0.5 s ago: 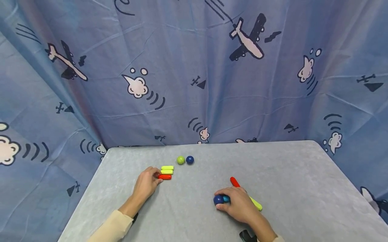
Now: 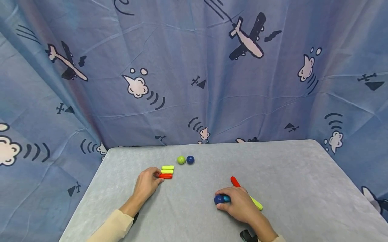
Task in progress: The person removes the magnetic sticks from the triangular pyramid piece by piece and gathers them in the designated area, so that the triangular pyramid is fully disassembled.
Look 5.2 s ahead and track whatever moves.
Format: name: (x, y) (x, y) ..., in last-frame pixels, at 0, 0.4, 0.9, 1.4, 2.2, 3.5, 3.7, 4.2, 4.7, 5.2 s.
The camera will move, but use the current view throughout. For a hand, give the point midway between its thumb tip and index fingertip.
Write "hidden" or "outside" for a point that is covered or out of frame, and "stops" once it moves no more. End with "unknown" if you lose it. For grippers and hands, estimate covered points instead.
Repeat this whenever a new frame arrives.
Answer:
dark blue magnetic ball: (218, 200) (219, 199) (218, 199) (219, 199) (219, 200) (206, 206) stops
red magnetic stick: (235, 182) (235, 182) (235, 182) (235, 182) (235, 182) (222, 185) stops
light blue magnetic stick: (227, 198) (227, 198) (227, 199) (227, 198) (231, 197) (218, 203) stops
dark blue magnetic ball: hidden hidden hidden hidden (242, 194) (229, 201) hidden hidden hidden hidden
left hand: (169, 177) (169, 176) (169, 176) (169, 176) (210, 189) (216, 207) stops
right hand: (222, 201) (222, 201) (222, 201) (222, 201) (236, 193) (223, 202) (221, 203) stops

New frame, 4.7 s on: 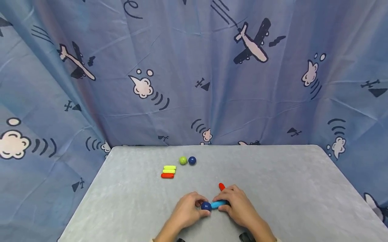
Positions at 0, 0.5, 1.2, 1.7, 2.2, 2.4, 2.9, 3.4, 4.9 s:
dark blue magnetic ball: (206, 206) (205, 206) (203, 206) (203, 206) (203, 206) (203, 206) (204, 206) (201, 202) (200, 170)
red magnetic stick: (222, 187) (222, 187) (223, 186) (224, 186) (224, 190) (220, 192) (219, 194) stops
left hand: (215, 208) (215, 207) (213, 207) (213, 207) (213, 208) (213, 207) (213, 208) (211, 204) (209, 171)
right hand: (221, 205) (221, 203) (223, 202) (226, 200) (232, 197) stops

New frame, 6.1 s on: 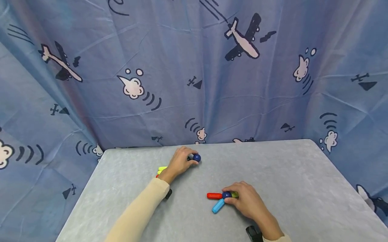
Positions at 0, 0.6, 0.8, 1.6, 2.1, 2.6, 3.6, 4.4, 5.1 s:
red magnetic stick: (215, 196) (214, 195) (214, 196) (214, 196) (214, 196) (213, 197) (207, 202) stops
light blue magnetic stick: (218, 206) (218, 205) (218, 206) (218, 206) (218, 206) (216, 208) (212, 211) stops
dark blue magnetic ball: (227, 196) (227, 195) (227, 195) (227, 196) (226, 195) (225, 197) (219, 199) stops
yellow-green magnetic stick: (235, 195) (234, 195) (234, 194) (235, 195) (235, 195) (233, 196) (227, 198) stops
left hand: (204, 158) (205, 159) (205, 159) (205, 159) (204, 160) (207, 174) (212, 202) stops
right hand: (229, 196) (229, 195) (229, 195) (229, 195) (229, 196) (227, 197) (222, 199) stops

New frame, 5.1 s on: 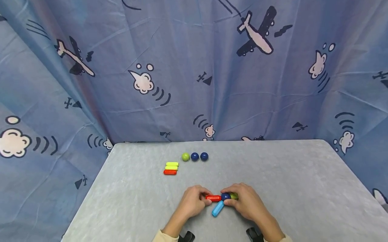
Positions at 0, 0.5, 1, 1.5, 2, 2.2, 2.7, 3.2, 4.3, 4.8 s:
red magnetic stick: (213, 198) (212, 198) (212, 199) (209, 197) (210, 198) (209, 198) (208, 199) (206, 199) (175, 179) (169, 177)
left hand: (218, 199) (218, 199) (217, 199) (214, 198) (215, 198) (214, 199) (214, 199) (211, 199) (181, 180) (174, 178)

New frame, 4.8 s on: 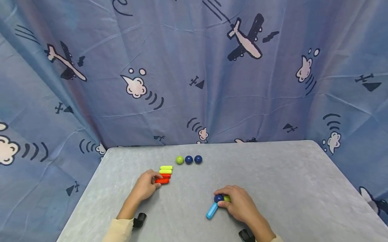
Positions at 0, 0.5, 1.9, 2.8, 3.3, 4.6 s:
left hand: (168, 181) (169, 180) (167, 180) (177, 182) (215, 203) (212, 206)

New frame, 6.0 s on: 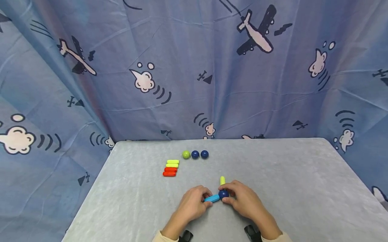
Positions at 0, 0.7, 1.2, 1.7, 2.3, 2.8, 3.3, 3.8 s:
light blue magnetic stick: (212, 199) (212, 198) (207, 199) (206, 199) (204, 198) (187, 192) (174, 186) (169, 181)
left hand: (218, 200) (217, 201) (213, 201) (213, 201) (211, 199) (194, 193) (181, 187) (177, 183)

